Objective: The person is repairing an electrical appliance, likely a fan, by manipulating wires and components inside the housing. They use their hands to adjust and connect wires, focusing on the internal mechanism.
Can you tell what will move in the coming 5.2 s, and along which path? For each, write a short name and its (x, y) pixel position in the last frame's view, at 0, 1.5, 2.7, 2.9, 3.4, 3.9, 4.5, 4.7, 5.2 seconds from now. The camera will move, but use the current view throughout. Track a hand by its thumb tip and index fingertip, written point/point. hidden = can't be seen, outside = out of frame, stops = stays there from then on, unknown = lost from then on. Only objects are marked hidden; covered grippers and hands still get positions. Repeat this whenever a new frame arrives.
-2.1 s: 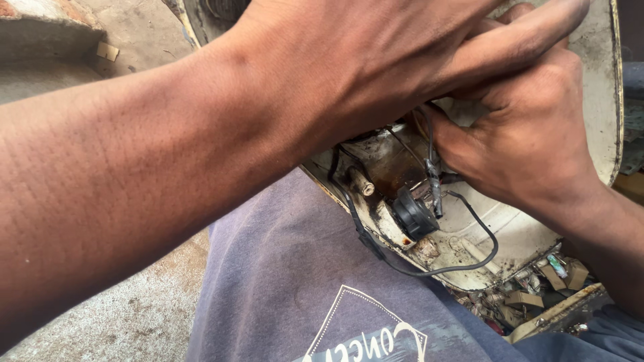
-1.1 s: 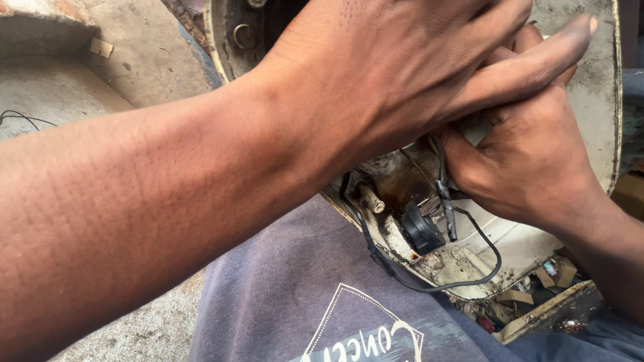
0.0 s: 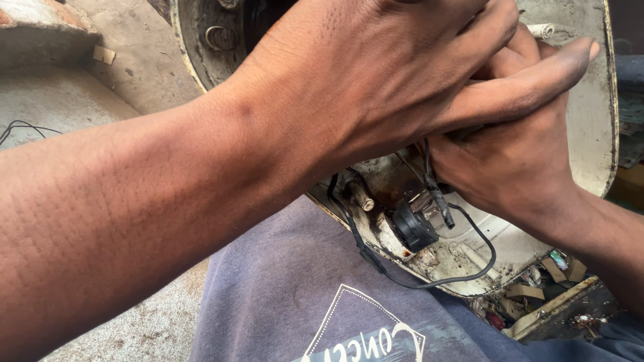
cream plastic appliance housing with motor and wiring: (418, 113) (421, 114) (423, 110) (426, 108) (432, 109) (424, 113) (416, 115) stops
left hand: (476, 42)/(584, 3) (443, 79)/outside (456, 68)/outside (454, 67)/outside (460, 71)/outside (457, 66)/outside (447, 71)/outside (449, 66)/outside (448, 66)/outside
right hand: (418, 114)/(442, 81) (437, 130)/(444, 122) (422, 113)/(446, 113) (427, 117)/(448, 109) (428, 118)/(448, 116) (442, 135)/(454, 122) (431, 134)/(460, 116) (426, 129)/(462, 120) (425, 133)/(446, 112)

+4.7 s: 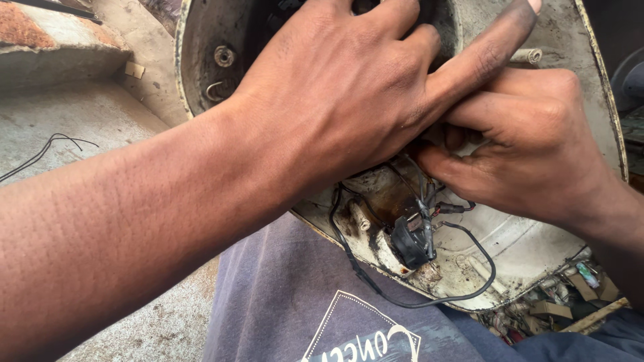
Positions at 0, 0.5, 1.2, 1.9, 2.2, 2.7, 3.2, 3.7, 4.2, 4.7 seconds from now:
left hand: (439, 84)/outside (438, 84)/outside (432, 96)/outside (425, 95)/outside (424, 96)/outside (430, 88)/(511, 3) (436, 93)/(518, 22) (432, 81)/(514, 18) stops
right hand: (421, 143)/(455, 134) (419, 147)/(438, 127) (414, 146)/(433, 121) (425, 144)/(446, 121) (422, 141)/(447, 120) (420, 145)/(434, 128) (421, 148)/(436, 133) (419, 140)/(433, 134) (420, 132)/(435, 127) (412, 125)/(429, 125)

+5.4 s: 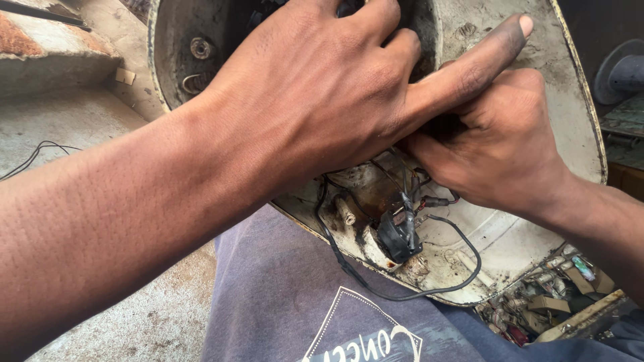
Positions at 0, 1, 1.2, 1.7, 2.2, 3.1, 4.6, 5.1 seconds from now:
left hand: (418, 84)/(512, 23) (416, 90)/(523, 35) (418, 87)/(515, 36) (411, 99)/(520, 54) (422, 100)/(521, 64) (407, 92)/outside (393, 95)/(471, 14) (394, 94)/(475, 13)
right hand: (394, 126)/(422, 130) (401, 121)/(418, 105) (402, 127)/(414, 114) (399, 123)/(421, 112) (393, 115)/(413, 100) (390, 121)/(413, 112) (401, 120)/(407, 115) (394, 119)/(403, 117)

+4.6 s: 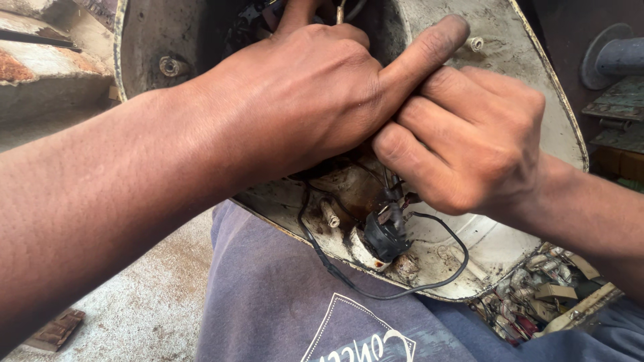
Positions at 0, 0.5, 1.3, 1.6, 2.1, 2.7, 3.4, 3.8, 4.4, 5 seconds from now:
cream plastic appliance housing with motor and wiring: (362, 126) (363, 127) (422, 126) (412, 137) (411, 163) (401, 171) (402, 172) (408, 159) (384, 132) (370, 111)
left hand: (375, 99)/(446, 12) (376, 97)/(450, 11) (388, 105)/(468, 23) (382, 89)/(429, 15) (339, 103)/outside (332, 158)/outside (339, 157)/outside (359, 141)/outside (340, 65)/outside (333, 36)/outside
right hand: (383, 124)/(388, 118) (376, 123)/(385, 120) (410, 126)/(410, 111) (394, 122)/(393, 103) (374, 139)/outside (370, 138)/outside (366, 143)/outside (364, 131)/outside (358, 111)/outside (354, 103)/outside

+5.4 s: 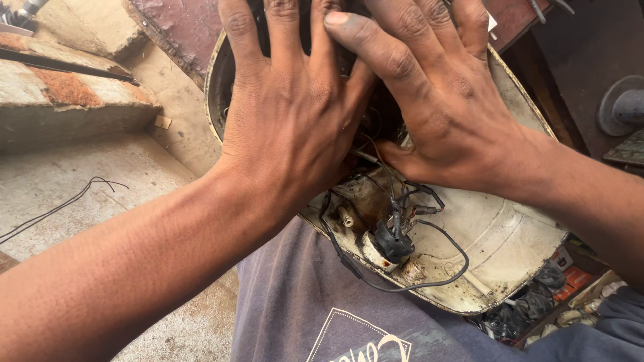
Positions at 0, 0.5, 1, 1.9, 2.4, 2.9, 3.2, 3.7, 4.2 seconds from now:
cream plastic appliance housing with motor and wiring: (387, 156) (383, 153) (383, 150) (383, 147) (379, 147) (381, 147) (379, 146) (368, 151) (362, 147)
left hand: (351, 94)/(369, 3) (357, 74)/(357, 8) (339, 105)/(349, 42) (344, 85)/(348, 30) (346, 91)/(358, 32) (319, 106)/(333, 58) (295, 124)/(311, 107) (315, 169)/(304, 189) (284, 165)/(274, 172)
right hand: (362, 131)/(348, 34) (364, 136)/(355, 62) (373, 128)/(370, 62) (367, 128)/(366, 57) (370, 124)/(366, 54) (389, 120)/(402, 33) (384, 123)/(384, 33) (392, 112)/(401, 37) (377, 125)/(404, 31)

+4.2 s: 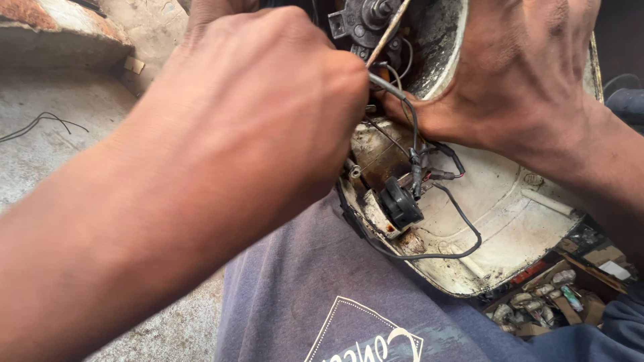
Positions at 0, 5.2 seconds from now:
cream plastic appliance housing with motor and wiring: (397, 111) (397, 130)
left hand: (310, 119)/(296, 126) (323, 80)/(288, 81)
right hand: (405, 95)/outside (380, 74)/(420, 48)

